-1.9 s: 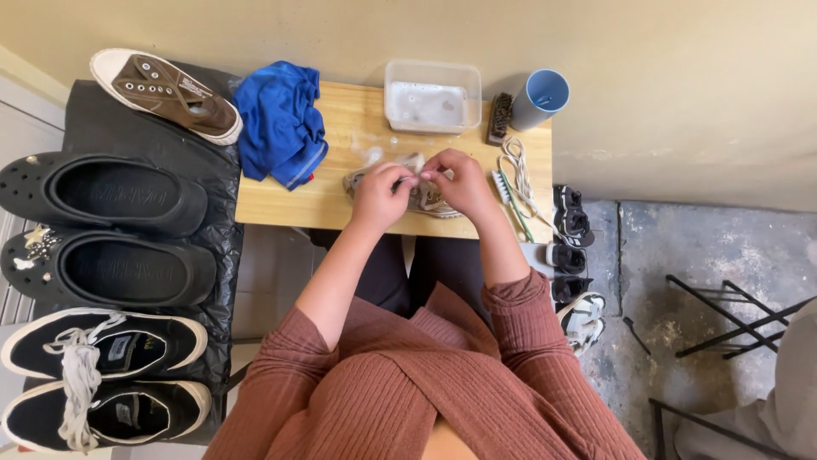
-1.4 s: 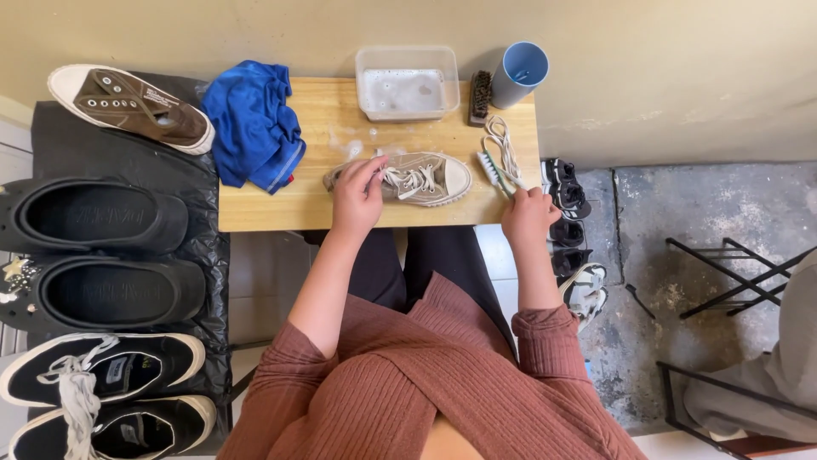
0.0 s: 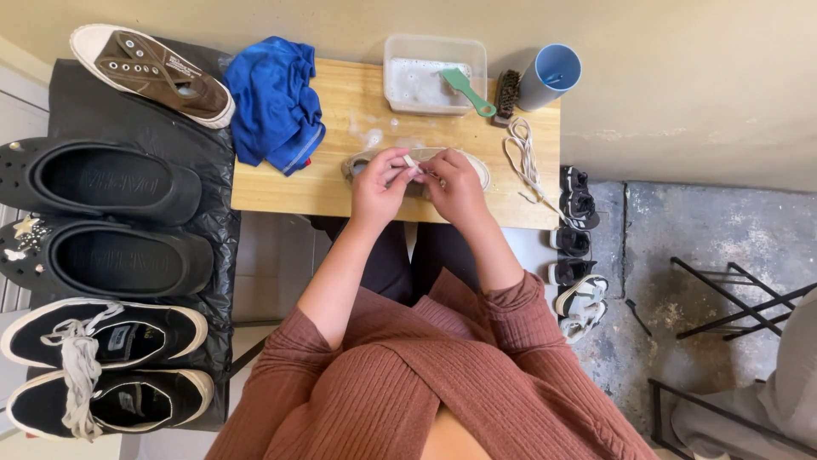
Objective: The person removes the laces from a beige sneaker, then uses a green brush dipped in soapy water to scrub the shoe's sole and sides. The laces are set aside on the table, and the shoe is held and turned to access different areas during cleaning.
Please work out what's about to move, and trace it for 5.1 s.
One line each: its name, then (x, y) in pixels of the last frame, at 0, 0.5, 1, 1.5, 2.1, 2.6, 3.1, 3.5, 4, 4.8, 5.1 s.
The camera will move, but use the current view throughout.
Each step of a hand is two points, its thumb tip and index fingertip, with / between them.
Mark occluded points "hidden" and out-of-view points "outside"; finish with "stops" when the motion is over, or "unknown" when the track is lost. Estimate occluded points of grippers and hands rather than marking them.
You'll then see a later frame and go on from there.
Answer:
white shoelace: (414, 166) (421, 162) (421, 172) (424, 172) (443, 174) (478, 182) (446, 182) (428, 174) (431, 177) (422, 195) (412, 171)
left hand: (411, 171)/(404, 151) (426, 181)/(419, 146) (421, 176)/(412, 147) (419, 176)/(415, 154) (420, 176)/(409, 156) (425, 173)/(425, 166) (425, 168)/(422, 175) (433, 181)/(425, 174) (420, 196)/(405, 194) (355, 318)/(370, 311) (382, 215)/(387, 207)
right hand: (419, 176)/(420, 167) (427, 159)/(430, 162) (433, 181)/(430, 156) (442, 177)/(439, 161) (486, 173)/(488, 158) (616, 197)/(643, 198) (480, 216)/(478, 201) (426, 179)/(425, 164) (453, 152)/(456, 150) (428, 117)/(423, 109) (439, 153)/(433, 145)

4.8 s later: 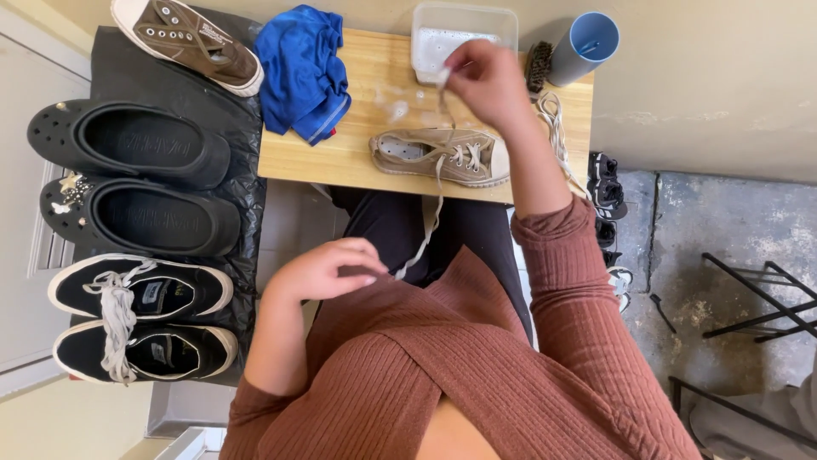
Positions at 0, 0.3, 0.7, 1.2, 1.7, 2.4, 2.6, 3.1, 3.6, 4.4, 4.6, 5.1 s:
beige sneaker: (439, 156) (439, 156) (449, 138) (452, 138) (452, 134) (440, 130) (440, 131) (441, 135) (445, 132) (441, 133) stops
white shoelace: (443, 160) (435, 141) (446, 128) (453, 139) (449, 137) (437, 126) (441, 129) (441, 132) (452, 124) (462, 110) (464, 109) (446, 123)
left hand: (372, 281)/(386, 275) (402, 180)/(406, 173) (428, 132)/(428, 127) (433, 113)/(428, 111) (429, 97)/(429, 101) (428, 141)/(435, 120) (425, 146)/(433, 119) (426, 150)/(433, 124) (447, 105)/(454, 108) (450, 104)/(457, 109) (441, 91)/(457, 90) (439, 112)/(443, 109)
right hand: (452, 80)/(447, 72) (461, 121)/(456, 113) (430, 140)/(446, 157) (445, 163)/(443, 175) (443, 164)/(443, 179) (445, 125)/(447, 118) (456, 120)/(458, 118) (452, 117)/(453, 119) (468, 102)/(463, 104) (477, 74)/(473, 76) (480, 80)/(472, 71) (463, 117)/(459, 113)

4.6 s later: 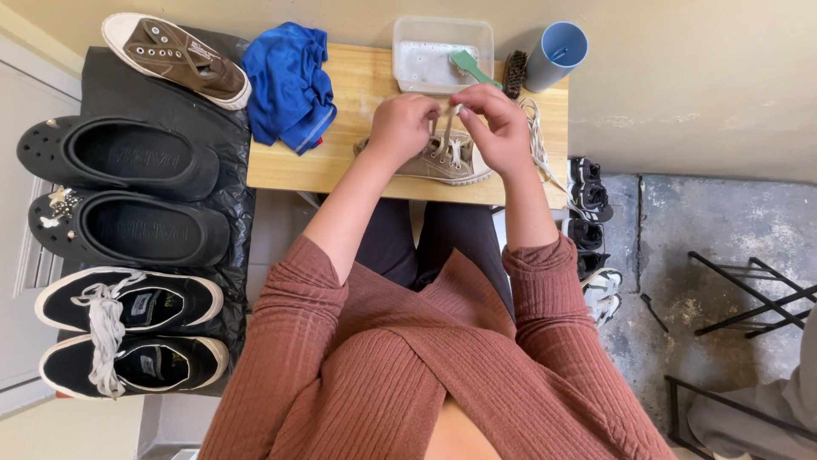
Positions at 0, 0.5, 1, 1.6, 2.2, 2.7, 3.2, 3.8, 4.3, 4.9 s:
white shoelace: (448, 132) (431, 145) (414, 153) (441, 132) (436, 138) (445, 126) (439, 109) (418, 157) (446, 152) (450, 149)
left hand: (425, 116)/(440, 115) (420, 142)/(425, 139) (396, 175)/(387, 169) (436, 145)/(435, 143) (443, 100)/(428, 90) (438, 137)/(446, 139) (448, 60)/(452, 56) (388, 201)/(376, 183) (434, 153)/(436, 147) (444, 135)/(449, 140)
right hand: (460, 108)/(452, 101) (447, 140)/(443, 136) (442, 148)/(440, 142) (445, 126)/(446, 123) (438, 144)/(442, 145) (454, 78)/(475, 67) (427, 141)/(428, 141) (455, 152)/(456, 153) (460, 144)/(459, 146) (464, 144)/(459, 133)

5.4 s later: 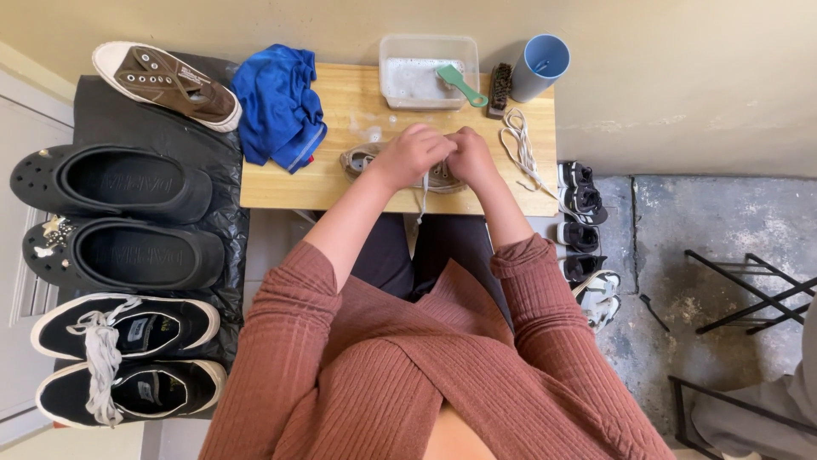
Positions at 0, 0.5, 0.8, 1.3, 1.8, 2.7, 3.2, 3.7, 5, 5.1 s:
white shoelace: (431, 172) (436, 157) (441, 150) (447, 158) (440, 150) (412, 132) (402, 214) (439, 170) (429, 167) (433, 161)
left hand: (448, 151)/(448, 151) (433, 160)/(434, 146) (430, 133)/(433, 137) (432, 152)/(432, 102) (423, 124)/(434, 123) (400, 104)/(412, 103) (359, 246)/(372, 250) (440, 164)/(435, 157) (432, 147)/(434, 149) (434, 146)/(437, 147)
right hand: (447, 148)/(442, 146) (450, 136)/(441, 137) (455, 149)/(454, 119) (447, 125)/(439, 128) (433, 148)/(439, 112) (419, 155)/(406, 141) (430, 160)/(443, 164) (441, 146)/(439, 147) (431, 172)/(437, 160) (433, 161)/(436, 158)

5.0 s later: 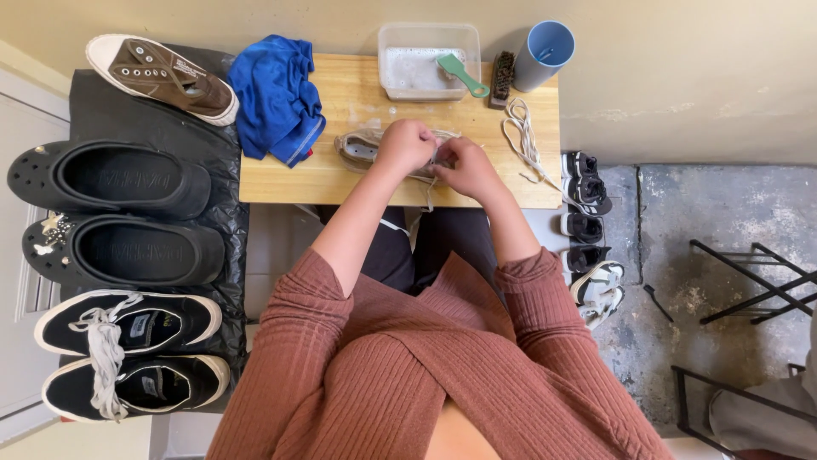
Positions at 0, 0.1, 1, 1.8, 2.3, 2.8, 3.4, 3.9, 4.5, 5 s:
white shoelace: (431, 164) (435, 157) (439, 154) (435, 144) (430, 138) (434, 139) (490, 93) (403, 134) (391, 114) (428, 140)
left hand: (434, 144)/(436, 145) (436, 142)/(439, 144) (429, 169)/(427, 165) (447, 111)/(445, 117) (443, 139)/(428, 110) (417, 175)/(414, 153) (421, 176)/(417, 140) (399, 135)/(406, 115) (379, 104)/(380, 107) (406, 169)/(401, 126)
right hand: (434, 169)/(439, 157) (435, 157)/(439, 154) (467, 122)/(463, 123) (431, 162)/(434, 154) (437, 152)/(440, 150) (450, 151)/(449, 149) (509, 34)/(506, 59) (438, 144)/(437, 123) (443, 148)/(453, 146) (455, 140)/(459, 139)

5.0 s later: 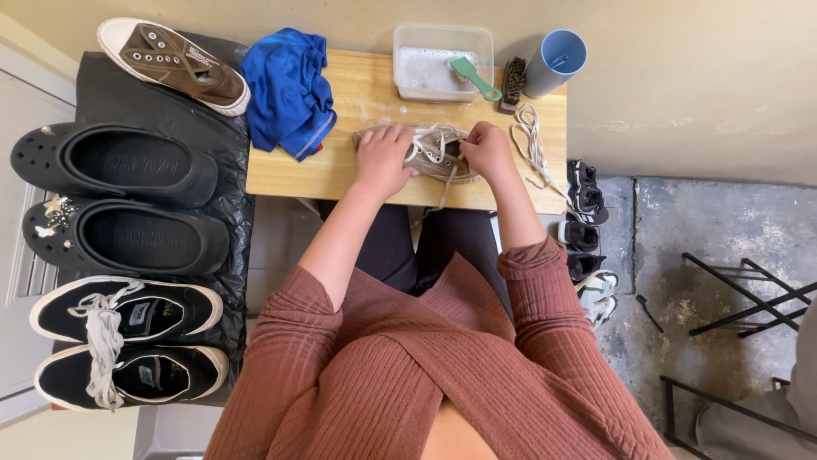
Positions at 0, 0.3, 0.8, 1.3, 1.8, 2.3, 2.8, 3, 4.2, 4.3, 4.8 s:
white shoelace: (437, 146) (444, 146) (470, 140) (462, 132) (453, 135) (445, 122) (424, 100) (417, 93) (391, 145) (406, 146) (438, 143)
left hand: (414, 174)/(412, 131) (416, 175)/(403, 117) (421, 174)/(410, 143) (452, 170)/(429, 100) (456, 100)/(461, 108) (438, 89)/(426, 117) (407, 54)/(420, 68) (386, 47)/(406, 52) (373, 101)/(380, 91) (398, 119)/(401, 114) (429, 146)/(430, 146)
right hand: (464, 147)/(468, 146) (478, 144)/(484, 145) (493, 111)/(506, 118) (460, 78)/(472, 81) (478, 128)/(485, 101) (443, 180)/(455, 120) (446, 176)/(456, 127) (447, 177)/(456, 128) (429, 162)/(433, 146) (436, 154)/(435, 147) (436, 164)/(444, 139)

